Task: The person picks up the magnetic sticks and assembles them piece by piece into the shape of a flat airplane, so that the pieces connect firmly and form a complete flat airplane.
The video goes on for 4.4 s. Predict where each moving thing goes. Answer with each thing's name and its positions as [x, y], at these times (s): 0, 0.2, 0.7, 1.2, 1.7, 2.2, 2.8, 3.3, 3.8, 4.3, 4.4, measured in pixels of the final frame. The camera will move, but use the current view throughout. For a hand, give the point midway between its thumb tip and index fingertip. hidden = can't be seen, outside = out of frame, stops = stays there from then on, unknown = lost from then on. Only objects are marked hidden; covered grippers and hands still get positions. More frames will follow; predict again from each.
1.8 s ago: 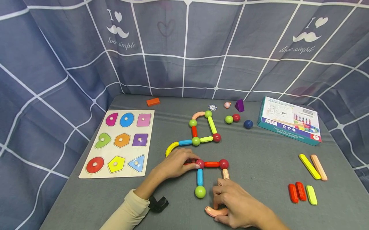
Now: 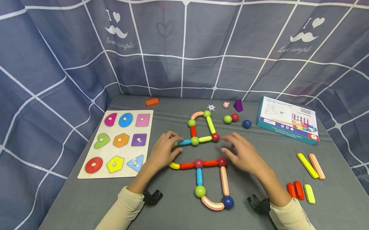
long yellow magnetic stick: [308, 165] [308, 165] [308, 165] [308, 165] [307, 165] [282, 157] [236, 150] stops
left hand: [182, 147] [176, 145] [176, 144] [178, 144] [188, 142] [210, 144] [210, 145] [210, 145] [210, 145] [211, 145] [213, 147]
right hand: [220, 148] [214, 139] [214, 146] [257, 144] [306, 164] [277, 155] [230, 149] [230, 148] [291, 168] [319, 172] [314, 170]

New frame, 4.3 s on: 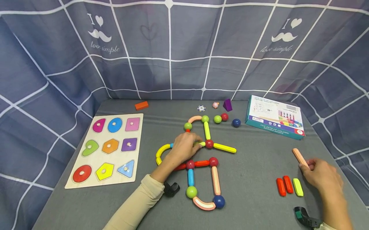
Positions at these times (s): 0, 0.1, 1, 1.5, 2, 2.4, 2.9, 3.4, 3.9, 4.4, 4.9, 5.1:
long peach magnetic stick: [302, 160] [299, 157] [229, 164] stops
small blue magnetic ball: [236, 123] [236, 123] [236, 123] [236, 123] [236, 123] [236, 123] [238, 129] [247, 150] [245, 154] stops
left hand: [202, 145] [204, 147] [205, 169] [211, 168] [217, 168] [218, 168] [219, 167] [219, 166] [219, 166] [221, 164] [229, 148] [226, 151]
right hand: [306, 166] [301, 164] [233, 166] [232, 163] [234, 162] [240, 135] [237, 129] [244, 150] [243, 156] stops

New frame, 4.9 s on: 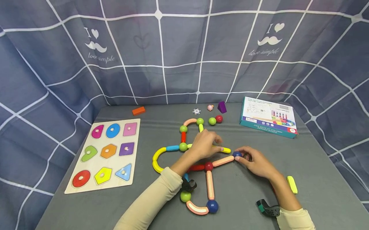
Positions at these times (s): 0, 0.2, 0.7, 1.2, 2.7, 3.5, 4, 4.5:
long yellow magnetic stick: [222, 149] [220, 149] [221, 149] [220, 150] [216, 156] stops
small blue magnetic ball: [238, 155] [237, 155] [236, 154] [235, 155] [223, 159] stops
short red magnetic stick: hidden hidden hidden hidden [274, 184] [234, 151] [230, 153] [230, 152]
left hand: [223, 148] [220, 151] [220, 151] [220, 153] [222, 161] stops
right hand: [235, 157] [235, 157] [234, 155] [233, 155] [273, 181] [237, 147] [234, 149] [276, 168]

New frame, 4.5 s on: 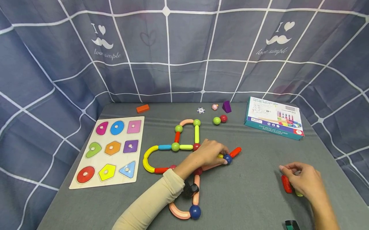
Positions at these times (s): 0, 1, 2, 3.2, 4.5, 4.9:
short red magnetic stick: [287, 184] [241, 166] stops
small red magnetic ball: [224, 118] [224, 118] [223, 118] [244, 147] stops
small green magnetic ball: [217, 120] [217, 120] [217, 120] [217, 120] [221, 126] [246, 148]
right hand: [282, 169] [237, 167] [224, 121] [242, 147] [219, 127] [243, 149]

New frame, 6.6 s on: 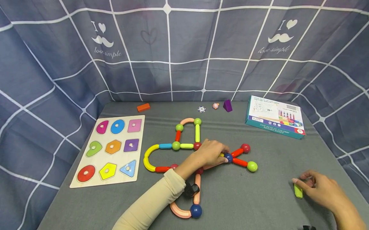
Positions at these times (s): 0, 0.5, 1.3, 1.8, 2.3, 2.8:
short lime magnetic stick: [298, 190] [277, 168] [253, 156] [252, 160] [248, 161] hidden
right hand: [297, 179] [275, 164] [253, 153] [252, 155] [246, 152] unknown

